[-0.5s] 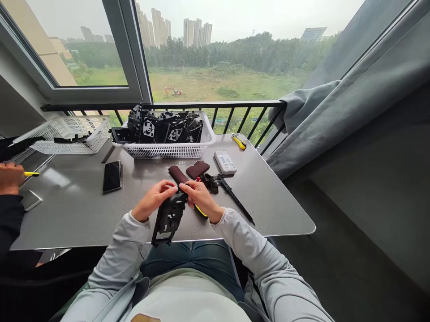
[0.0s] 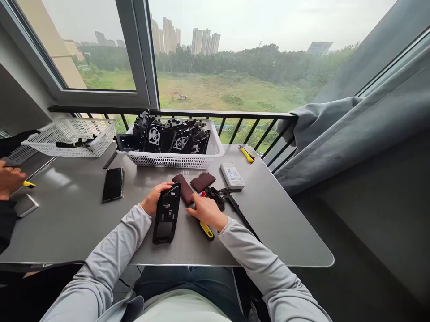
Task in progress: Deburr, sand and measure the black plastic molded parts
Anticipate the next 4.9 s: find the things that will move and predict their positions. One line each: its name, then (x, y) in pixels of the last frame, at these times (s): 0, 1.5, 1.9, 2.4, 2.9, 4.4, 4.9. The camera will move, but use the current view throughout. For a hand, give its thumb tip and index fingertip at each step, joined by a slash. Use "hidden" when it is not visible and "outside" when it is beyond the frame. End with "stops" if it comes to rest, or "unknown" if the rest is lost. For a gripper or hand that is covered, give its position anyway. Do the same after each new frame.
black plastic molded part: (167, 214) (157, 217) (163, 230) (164, 229) (163, 230) (160, 227) (161, 226)
metal file with yellow-black handle: (202, 224) (209, 218) (206, 211) (206, 223) (209, 228) (218, 226) (220, 224)
left hand: (173, 188)/(175, 185) (169, 187)/(171, 185) (182, 200)/(184, 200) (182, 199)/(181, 199) (181, 202)/(182, 201) (177, 206)/(186, 202) (173, 203)/(184, 199)
right hand: (188, 208)/(192, 202) (193, 206)/(188, 203) (199, 191)/(188, 191) (188, 204)/(186, 204) (188, 202)/(192, 214) (190, 208)/(193, 210) (191, 204)/(195, 208)

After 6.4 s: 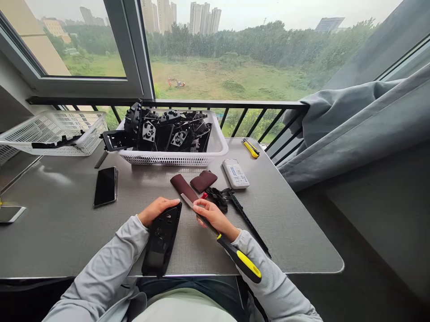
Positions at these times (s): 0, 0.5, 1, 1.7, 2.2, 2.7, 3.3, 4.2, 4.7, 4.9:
black plastic molded part: (162, 238) (157, 242) (155, 246) (156, 244) (161, 238) (161, 238) (164, 233) (173, 238) (175, 237) (175, 234)
metal file with yellow-black handle: (221, 238) (223, 242) (232, 234) (236, 231) (230, 235) (229, 237) (226, 235) (214, 235) (211, 231) (210, 233)
left hand: (181, 199)/(170, 213) (182, 205)/(171, 216) (184, 212)/(168, 219) (183, 210)/(172, 217) (179, 199)/(171, 212) (176, 198)/(172, 214) (176, 193)/(177, 205) (177, 199)/(171, 200) (170, 199)/(166, 203) (169, 199)/(166, 201)
right hand: (193, 206)/(195, 207) (192, 212)/(195, 213) (195, 218)/(193, 217) (198, 214)/(196, 215) (198, 209)/(195, 208) (196, 210)/(195, 209) (195, 207)/(194, 205) (192, 203)/(192, 200) (191, 202)/(190, 201) (189, 204)/(188, 202)

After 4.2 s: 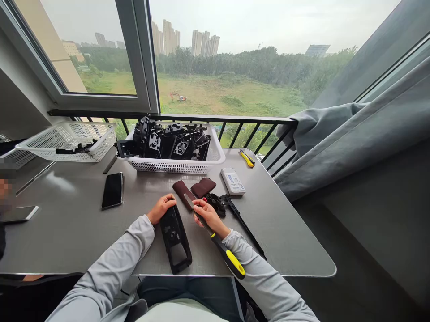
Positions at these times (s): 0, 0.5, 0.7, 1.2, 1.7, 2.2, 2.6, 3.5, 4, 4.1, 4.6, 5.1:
black plastic molded part: (175, 237) (176, 236) (177, 233) (178, 228) (180, 227) (178, 214) (184, 209) (184, 200) (188, 198) (190, 198) (194, 194) (195, 191)
metal file with yellow-black handle: (213, 235) (210, 232) (210, 233) (210, 239) (212, 238) (207, 180) (215, 181) (217, 183) (219, 180) (216, 179) (208, 182) (209, 179)
left hand: (180, 200)/(174, 202) (173, 201)/(169, 205) (172, 201)/(169, 203) (171, 197)/(167, 201) (169, 194)/(168, 200) (175, 161)/(179, 180) (178, 154)/(180, 176) (180, 155)/(178, 176) (181, 161)/(176, 175) (181, 166)/(175, 174) (172, 165)/(172, 165) (179, 163)/(177, 166)
right hand: (193, 204)/(193, 203) (192, 204)/(191, 204) (191, 205)/(190, 205) (192, 210)/(189, 208) (195, 209)/(190, 207) (206, 179)/(201, 182) (194, 177)/(189, 178) (196, 177)/(190, 178) (201, 170)/(196, 172) (202, 168)/(197, 173) (195, 175)/(194, 183) (196, 171)/(198, 180)

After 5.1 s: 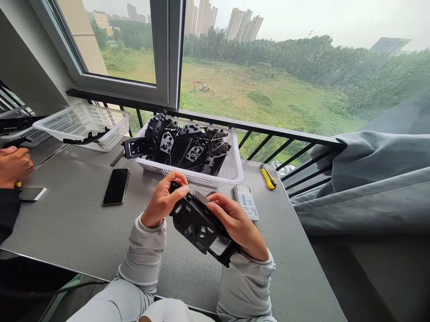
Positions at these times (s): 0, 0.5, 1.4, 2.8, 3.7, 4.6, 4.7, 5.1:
black plastic molded part: (201, 226) (194, 225) (195, 218) (205, 182) (192, 177) (196, 176) stops
metal file with yellow-black handle: (220, 213) (229, 218) (233, 216) (219, 211) (222, 208) (223, 209) (223, 209) (218, 210)
left hand: (188, 186)/(184, 186) (190, 179)/(185, 194) (181, 171)/(182, 188) (180, 172)/(183, 171) (186, 178)/(189, 171) (193, 184)/(187, 177) (190, 179)/(185, 177) (193, 182)/(179, 166)
right hand: (206, 201)/(206, 208) (205, 203)/(202, 206) (212, 198)/(209, 201) (208, 198)/(204, 201) (210, 196)/(208, 197) (211, 196)/(208, 198) (212, 195)/(208, 196) (212, 194)/(203, 191)

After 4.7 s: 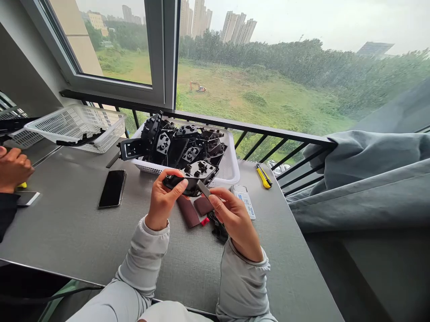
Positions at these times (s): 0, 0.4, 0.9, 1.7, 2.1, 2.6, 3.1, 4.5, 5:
black plastic molded part: (193, 176) (195, 177) (200, 175) (179, 167) (182, 163) (189, 169) (198, 177) (200, 179) (197, 175)
metal file with yellow-black handle: (220, 209) (214, 210) (215, 207) (220, 210) (219, 212) (218, 206) (210, 209) (218, 213) (216, 211)
left hand: (187, 180)/(181, 177) (190, 183)/(176, 167) (189, 180)/(188, 170) (182, 178)/(188, 165) (185, 181)/(193, 167) (189, 179)/(186, 164) (192, 181)/(183, 170) (184, 175)/(186, 178) (183, 176)/(187, 179)
right hand: (208, 195)/(205, 196) (209, 194)/(200, 191) (209, 193)/(199, 188) (203, 192)/(198, 188) (201, 191)/(196, 188) (205, 189)/(201, 187) (202, 191)/(194, 189) (199, 197)/(196, 196) (198, 196)/(195, 198)

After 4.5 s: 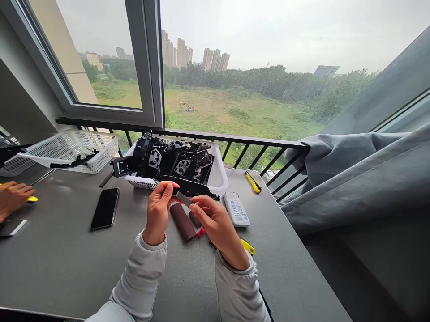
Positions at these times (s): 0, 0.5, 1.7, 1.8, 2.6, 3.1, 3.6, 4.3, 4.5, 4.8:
black plastic molded part: (188, 187) (186, 184) (187, 184) (183, 180) (176, 181) (184, 186) stops
metal file with yellow-black handle: (208, 219) (207, 217) (210, 209) (208, 213) (214, 219) (213, 211) (211, 212) (217, 217) stops
left hand: (173, 184)/(177, 188) (173, 186)/(177, 189) (174, 187)/(169, 188) (171, 187)/(170, 190) (175, 192)/(174, 194) (175, 191)/(163, 189) (182, 190)/(166, 175) (182, 195)/(172, 179) stops
right hand: (190, 205)/(187, 205) (189, 204)/(187, 207) (203, 195)/(199, 200) (200, 197)/(196, 205) (194, 203)/(194, 213) (207, 192)/(199, 199) (204, 193)/(197, 199) (198, 198)/(196, 206) (198, 200)/(196, 208) (198, 200)/(196, 210)

